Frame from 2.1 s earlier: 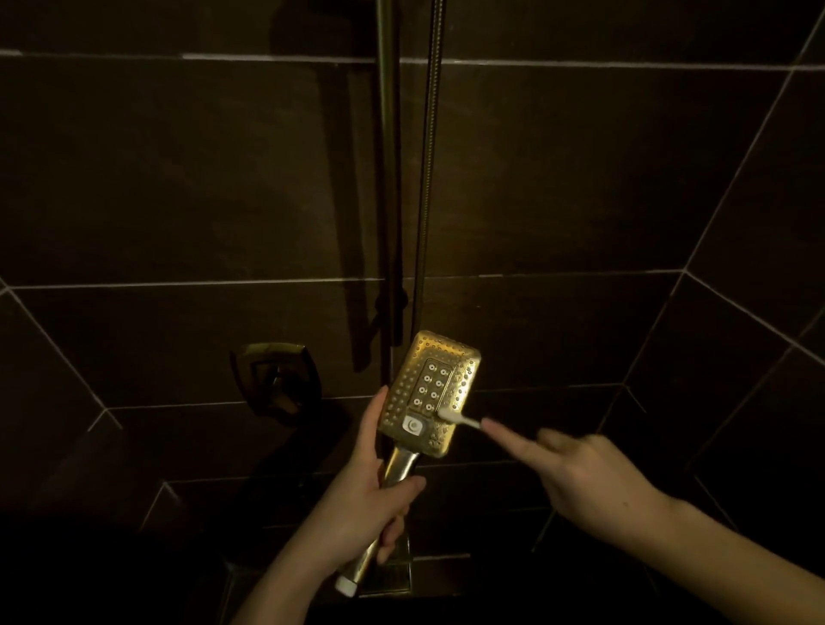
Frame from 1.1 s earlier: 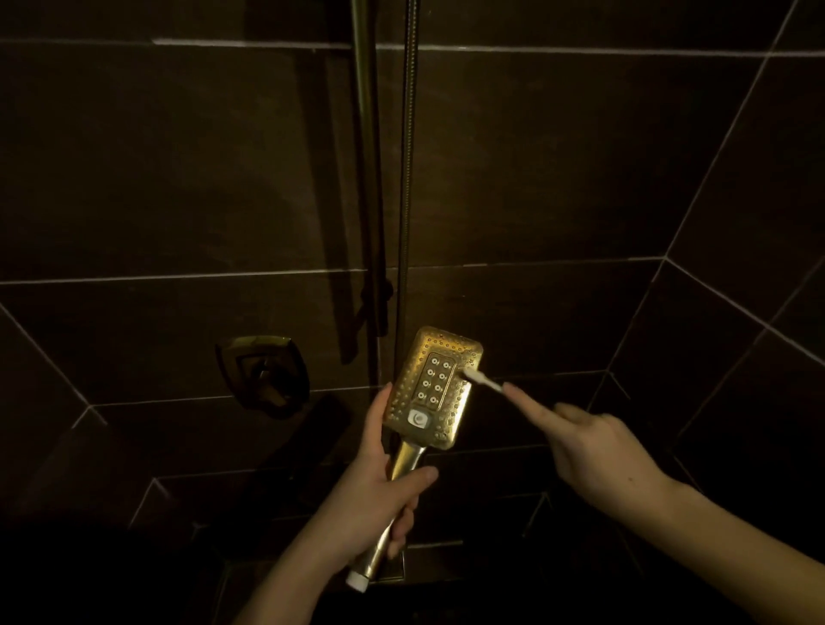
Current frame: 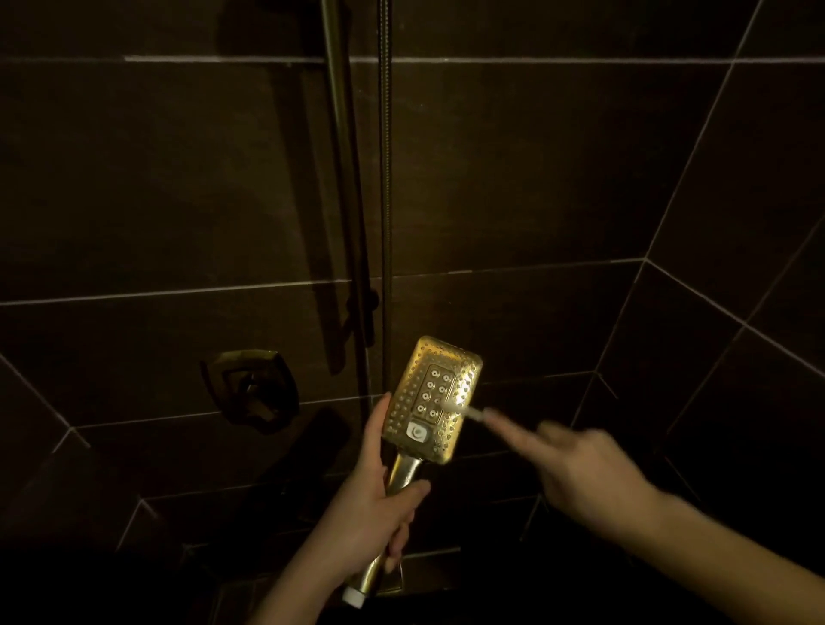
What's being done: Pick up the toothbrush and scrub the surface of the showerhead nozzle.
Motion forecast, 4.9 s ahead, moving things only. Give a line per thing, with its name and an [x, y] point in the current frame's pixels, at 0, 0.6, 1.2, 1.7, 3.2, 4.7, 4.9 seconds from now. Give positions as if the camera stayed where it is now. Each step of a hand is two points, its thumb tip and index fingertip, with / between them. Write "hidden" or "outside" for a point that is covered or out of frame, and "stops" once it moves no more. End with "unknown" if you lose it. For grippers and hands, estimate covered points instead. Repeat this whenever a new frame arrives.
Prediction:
gold handheld showerhead: [418, 436] [400, 427] [406, 425] [411, 423] [411, 438] [443, 429] [440, 441]
white toothbrush: [480, 415] [454, 434] [415, 445] [433, 448] [435, 371] [510, 381] [499, 397]
left hand: [426, 489]/[389, 394] [417, 462]/[373, 393] unknown
right hand: [533, 474]/[488, 396] [479, 511]/[465, 424] [434, 514]/[438, 444] [455, 512]/[453, 439] [483, 399]/[443, 345] [535, 448]/[527, 370] [522, 453]/[522, 381]

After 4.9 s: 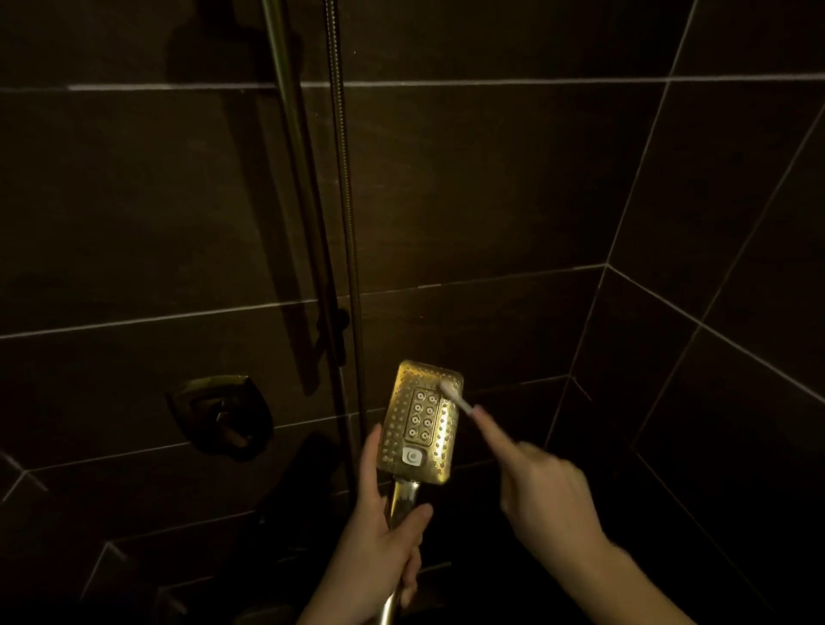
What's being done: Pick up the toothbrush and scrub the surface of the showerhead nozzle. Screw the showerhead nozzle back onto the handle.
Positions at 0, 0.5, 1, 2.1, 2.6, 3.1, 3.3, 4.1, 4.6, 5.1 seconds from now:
gold handheld showerhead: [412, 459] [399, 449] [378, 444] [400, 448] [425, 459] [497, 487] [550, 511] outside outside [711, 421]
white toothbrush: [469, 410] [417, 420] [426, 405] [438, 431] [481, 406] [544, 484] [639, 528] outside outside hidden
left hand: [432, 513]/[386, 428] [415, 502]/[372, 417] [393, 497]/[347, 412] [409, 501]/[370, 414] [427, 511]/[394, 421] [498, 546]/[475, 445] [552, 579]/[527, 467] outside outside unknown
right hand: [495, 465]/[489, 393] [462, 480]/[430, 399] [472, 462]/[434, 387] [490, 490]/[448, 414] [522, 464]/[493, 392] [586, 546]/[559, 466] [695, 599]/[669, 512] outside outside outside

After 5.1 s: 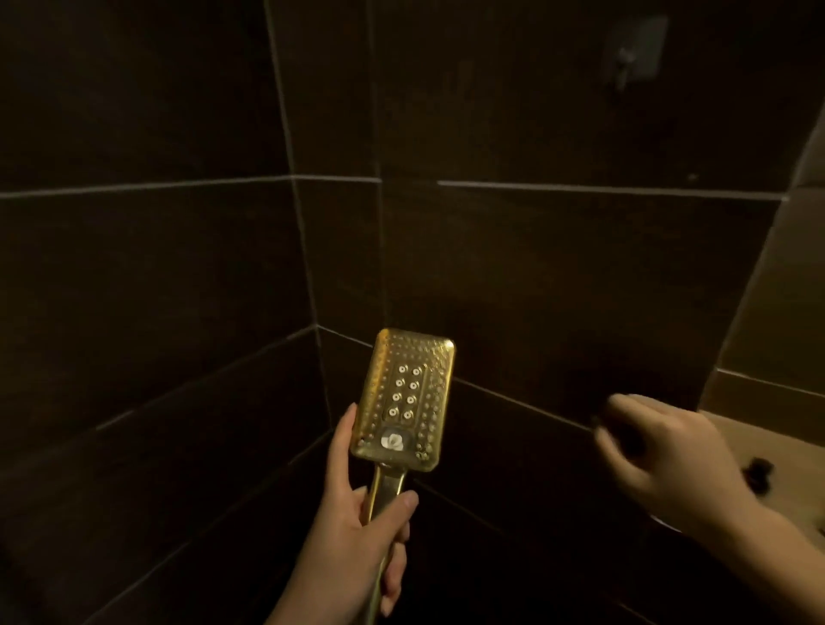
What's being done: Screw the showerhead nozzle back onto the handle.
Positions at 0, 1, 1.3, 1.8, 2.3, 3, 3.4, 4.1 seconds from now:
gold handheld showerhead: [337, 473] hidden hidden outside outside outside outside outside
metal shower hose: hidden outside outside outside [88, 407] outside outside outside
right hand: [591, 435]/[592, 422] outside outside outside outside outside outside outside

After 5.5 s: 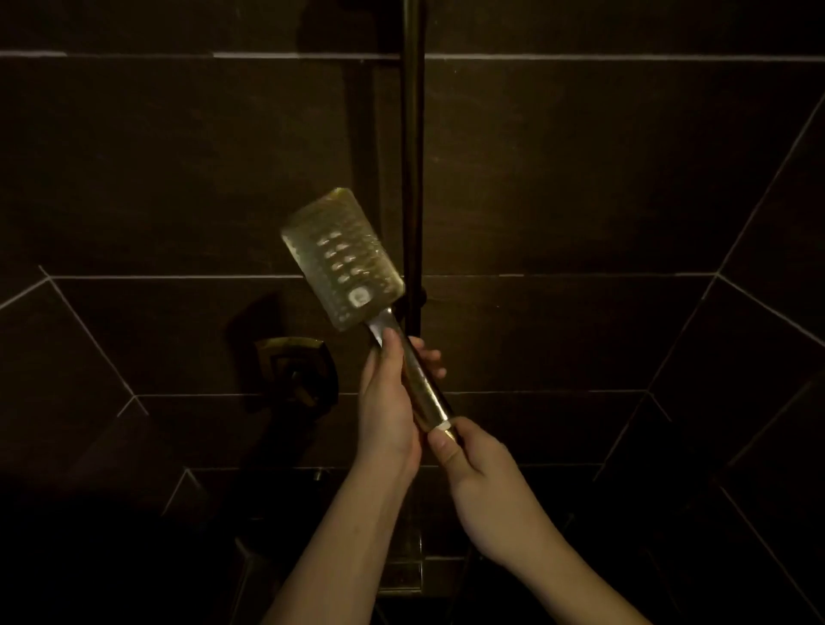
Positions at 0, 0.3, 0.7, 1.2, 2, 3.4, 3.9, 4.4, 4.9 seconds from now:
gold handheld showerhead: [362, 299] [333, 316] [365, 306] [367, 300] [366, 304] [343, 294] [364, 300] [377, 292] [356, 315]
metal shower hose: [451, 436] [445, 432] [444, 429] [436, 432] [445, 419] [474, 576] [454, 441] [459, 443] [457, 455]
left hand: [392, 329]/[413, 332] [376, 327]/[397, 333] [372, 339]/[381, 324] [367, 332]/[377, 322] [384, 327]/[394, 313] [424, 324]/[386, 309] [415, 321]/[400, 314] [400, 318]/[411, 315] [448, 332]/[422, 336]
right hand: [431, 427]/[413, 429] [422, 427]/[407, 428] [424, 422]/[410, 426] [413, 424]/[396, 429] [425, 414]/[408, 420] [440, 423]/[421, 430] [427, 439]/[410, 450] [437, 436]/[420, 442] [435, 455]/[428, 462]

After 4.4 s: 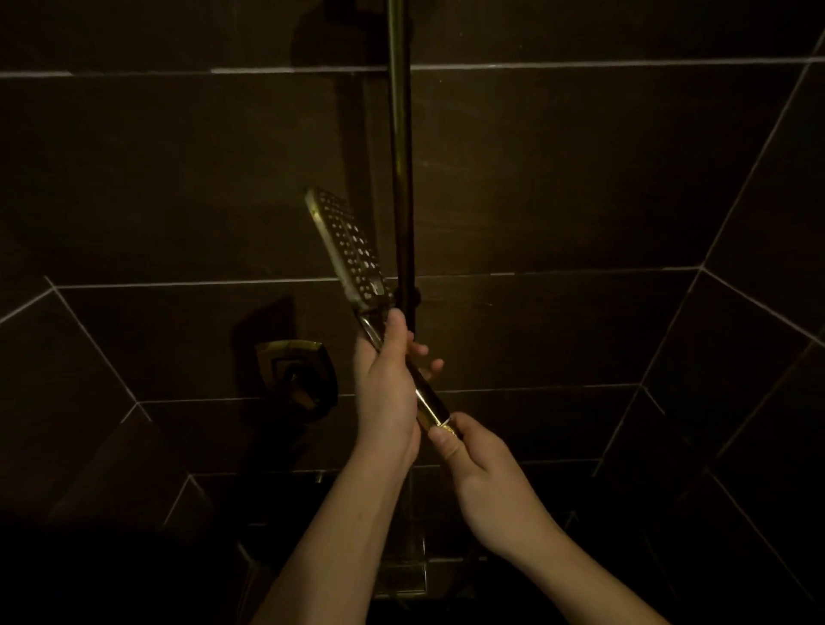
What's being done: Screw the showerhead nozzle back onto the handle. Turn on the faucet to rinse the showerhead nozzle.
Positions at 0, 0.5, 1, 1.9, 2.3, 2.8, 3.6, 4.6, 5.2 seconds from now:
gold handheld showerhead: [370, 290] [350, 312] [344, 343] [344, 330] [211, 394] [110, 435] [104, 444] [70, 466] [32, 485]
metal shower hose: [450, 429] [449, 442] [468, 444] [352, 486] [304, 503] [240, 496] [182, 554] [168, 572] [156, 588]
left hand: [392, 314]/[403, 312] [438, 326]/[414, 331] [429, 333]/[414, 337] [398, 364]/[370, 357] [271, 409]/[269, 420] [172, 420]/[171, 433] [147, 449]/[142, 450] [118, 471]/[119, 472] [94, 506]/[88, 506]
right hand: [429, 424]/[413, 430] [428, 442]/[422, 449] [426, 444]/[430, 452] [361, 464]/[362, 432] [280, 516]/[269, 506] [208, 512]/[214, 519] [301, 399]/[305, 402] [304, 396]/[306, 400] [305, 406]/[307, 401]

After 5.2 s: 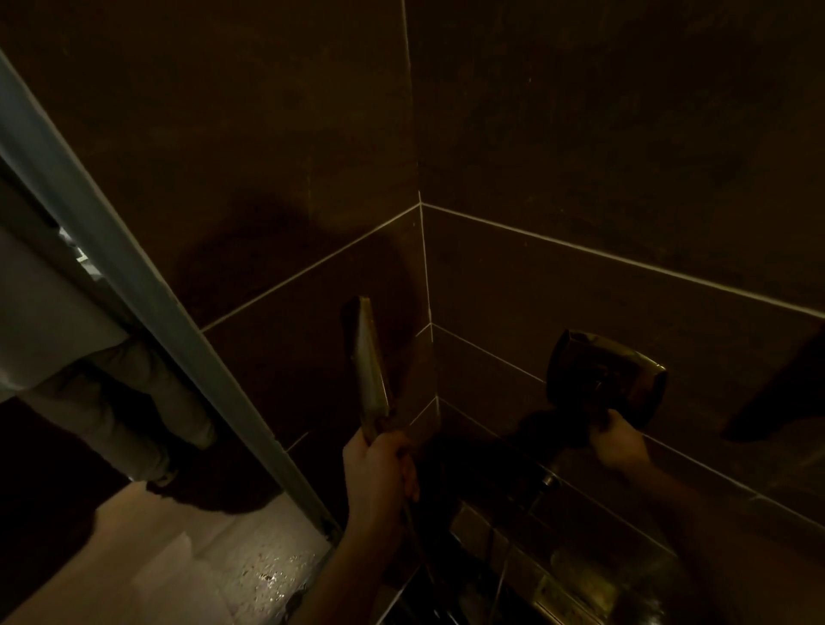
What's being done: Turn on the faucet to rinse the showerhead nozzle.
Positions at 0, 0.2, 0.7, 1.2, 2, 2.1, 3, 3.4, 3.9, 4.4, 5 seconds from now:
gold handheld showerhead: [370, 397] [367, 400] [368, 404] [370, 408] [363, 414] [362, 415] [370, 421] [375, 428] [363, 440] [366, 442] [383, 432]
left hand: [401, 441]/[400, 444] [394, 442]/[394, 436] [399, 444]/[395, 426] [405, 445]/[401, 434] [396, 450]/[394, 441] [394, 448]/[392, 443] [400, 457]/[398, 450] [406, 464]/[403, 456] [401, 464]/[394, 461] [401, 468]/[397, 463] [414, 473]/[411, 461]

